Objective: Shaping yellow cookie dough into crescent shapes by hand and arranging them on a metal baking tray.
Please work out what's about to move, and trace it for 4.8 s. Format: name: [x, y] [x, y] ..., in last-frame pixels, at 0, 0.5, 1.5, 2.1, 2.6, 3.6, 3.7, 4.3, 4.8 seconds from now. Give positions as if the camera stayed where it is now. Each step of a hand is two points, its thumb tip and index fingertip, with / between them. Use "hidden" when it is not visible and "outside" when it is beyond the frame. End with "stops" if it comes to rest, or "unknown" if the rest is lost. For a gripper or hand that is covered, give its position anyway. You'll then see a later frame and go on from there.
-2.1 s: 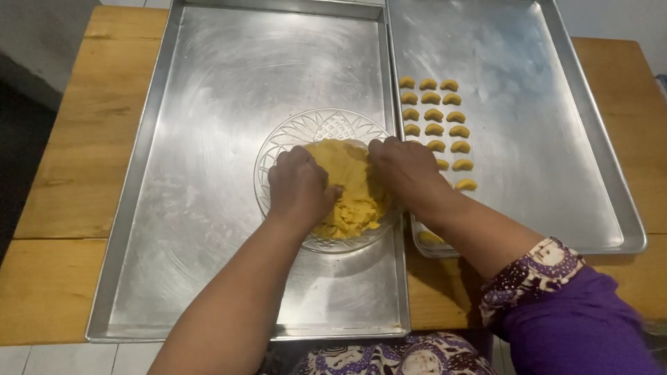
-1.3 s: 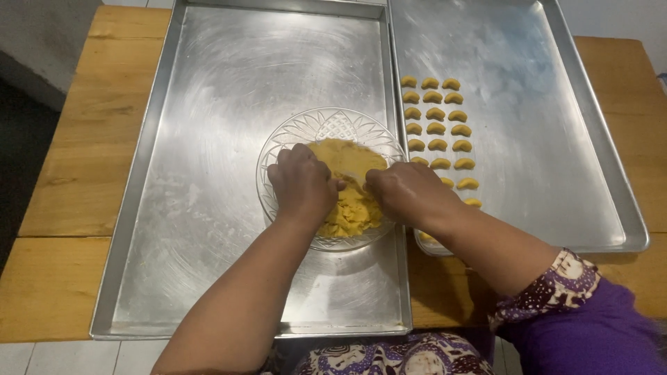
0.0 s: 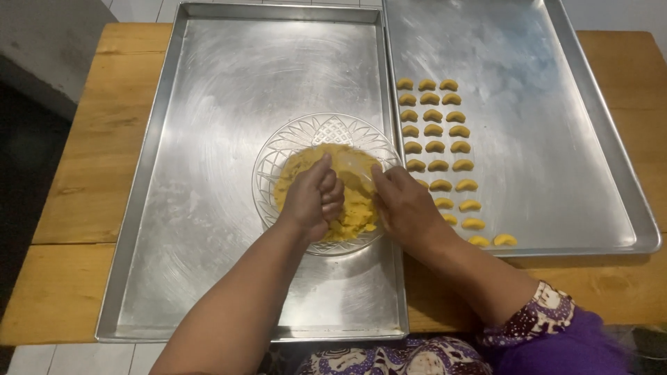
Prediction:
left hand: [327, 153]/[318, 192] [352, 181]/[364, 161] [398, 172]/[483, 180] [371, 223]/[438, 153] [364, 176]/[458, 179] [375, 177]/[459, 171] [378, 179]/[457, 178] [384, 169]/[455, 170] [354, 164]/[433, 164]
right hand: [376, 194]/[373, 169] [379, 194]/[385, 164] [424, 222]/[460, 123] [382, 303]/[385, 209] [404, 248]/[430, 153] [423, 192]/[472, 123] [404, 242]/[436, 153] [381, 254]/[406, 166] [422, 212]/[431, 181]

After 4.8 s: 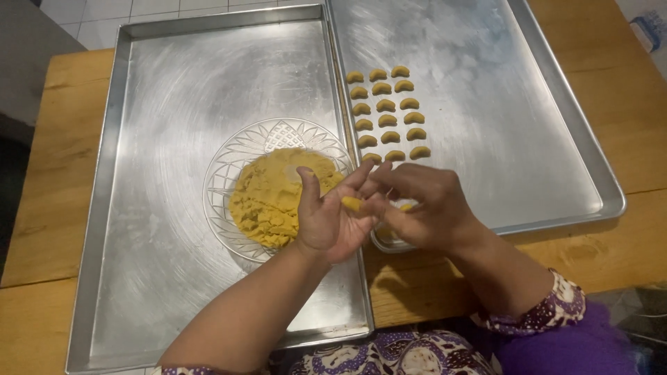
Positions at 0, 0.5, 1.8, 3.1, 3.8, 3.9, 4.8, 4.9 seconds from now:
translucent plastic spoon: [295, 176] [295, 176] [295, 176] [295, 176] [308, 181] [306, 176] [299, 188] [301, 191]
small yellow dough piece: [352, 204] [414, 228] [459, 206] hidden [463, 206] stops
left hand: [290, 169]/[375, 157] [386, 185]/[399, 158] [434, 230]/[441, 206] [419, 194]/[435, 174] [278, 197]/[280, 173] [279, 203]/[279, 177] [284, 193]/[268, 189] [285, 192]/[265, 185]
right hand: [359, 209]/[363, 178] [414, 234]/[410, 218] [461, 209]/[459, 196] [459, 198]/[455, 186] [329, 205]/[316, 185] [327, 200]/[322, 185] [325, 192]/[320, 189] [318, 194]/[318, 191]

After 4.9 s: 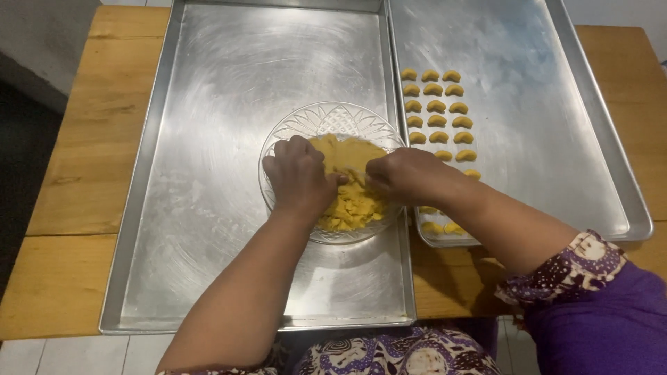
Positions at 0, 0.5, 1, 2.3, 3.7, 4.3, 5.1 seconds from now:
translucent plastic spoon: [354, 177] [366, 169] [369, 160] hidden [390, 177] stops
left hand: [336, 177]/[317, 167] [381, 180]/[354, 145] [336, 170]/[342, 146] [350, 155]/[367, 140] [384, 180]/[392, 173] [376, 173]/[388, 166] [488, 242]/[511, 142]
right hand: [374, 182]/[370, 179] [383, 177]/[368, 179] [387, 179]/[384, 176] [354, 186]/[361, 177] [388, 189]/[386, 192] [388, 163]/[379, 158] [511, 180]/[544, 114]

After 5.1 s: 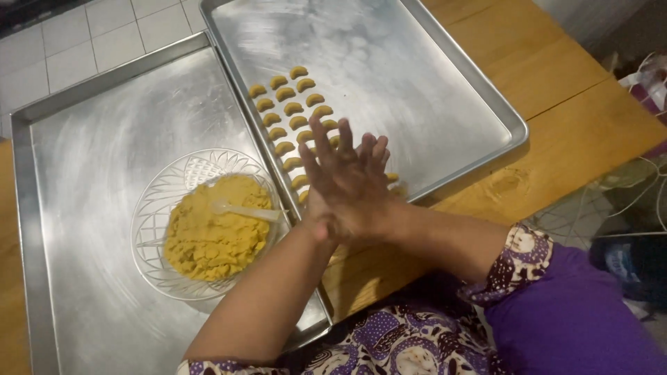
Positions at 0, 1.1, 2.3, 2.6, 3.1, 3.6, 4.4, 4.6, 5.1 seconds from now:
small yellow dough piece: hidden hidden [363, 172] [361, 172] [357, 172] [361, 171] [367, 171] [375, 157] [384, 158]
left hand: [318, 247]/[298, 144] [319, 143]/[393, 145] [312, 155]/[383, 137] [312, 149]/[389, 136] [308, 150]/[387, 138] [313, 149]/[377, 136] [310, 154]/[363, 141] [326, 140]/[359, 123] [338, 139]/[341, 129]
right hand: [325, 174]/[332, 95] [341, 168]/[369, 103] [357, 161]/[387, 82] [334, 184]/[358, 107] [346, 156]/[379, 82] [328, 181]/[349, 112] [367, 183]/[359, 163] [378, 168]/[373, 155] [384, 161]/[385, 153]

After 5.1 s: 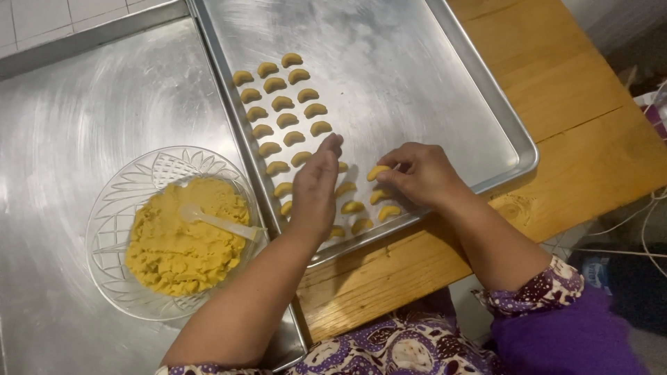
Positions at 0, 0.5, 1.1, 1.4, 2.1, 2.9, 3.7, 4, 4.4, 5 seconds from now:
translucent plastic spoon: [220, 222] [220, 222] [220, 222] [220, 222] [218, 229] hidden [202, 237] [223, 224] [202, 237] [206, 211]
small yellow dough piece: [378, 172] [373, 177] [373, 178] [375, 177] [357, 189] stops
left hand: [329, 153]/[334, 136] [344, 189]/[353, 161] [357, 210]/[360, 165] [363, 203]/[365, 164] [182, 213]/[177, 186] [181, 237]/[171, 227] [194, 236]/[169, 229] [203, 258]/[179, 227] [203, 244]/[166, 199] [175, 228]/[159, 196]
right hand: [378, 174]/[380, 164] [386, 173]/[383, 165] [383, 177]/[382, 173] [388, 173]/[386, 169] [239, 238]/[239, 210] [217, 201]/[223, 195] [213, 231]/[232, 238] [241, 220]/[260, 229] [214, 231]/[235, 250] [225, 223]/[246, 229]

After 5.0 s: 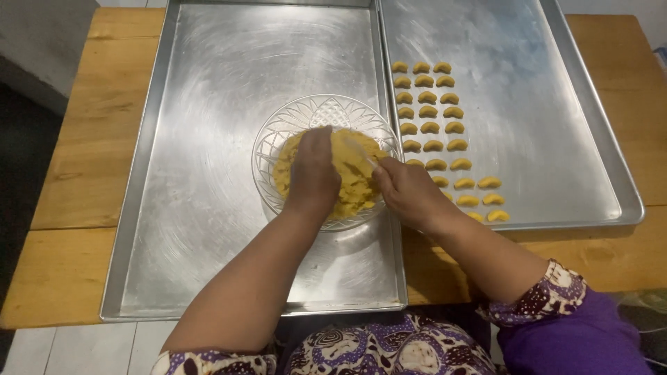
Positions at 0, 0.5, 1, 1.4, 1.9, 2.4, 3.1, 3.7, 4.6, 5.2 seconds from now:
translucent plastic spoon: [363, 154] [361, 169] [348, 157] stops
left hand: [323, 161]/[327, 128] [337, 133]/[361, 147] [325, 128]/[378, 111] [300, 146]/[380, 131] [305, 150]/[406, 141] [307, 158]/[416, 128] [309, 177]/[409, 148] [319, 157]/[422, 150] [327, 148]/[410, 129] [342, 161]/[425, 175]
right hand: [376, 169]/[378, 184] [375, 162]/[377, 140] [317, 253]/[302, 158] [321, 266]/[313, 172] [348, 212]/[370, 115] [366, 186]/[406, 87] [343, 228]/[372, 131] [348, 186]/[391, 103] [334, 198]/[352, 119] [376, 189]/[391, 120]

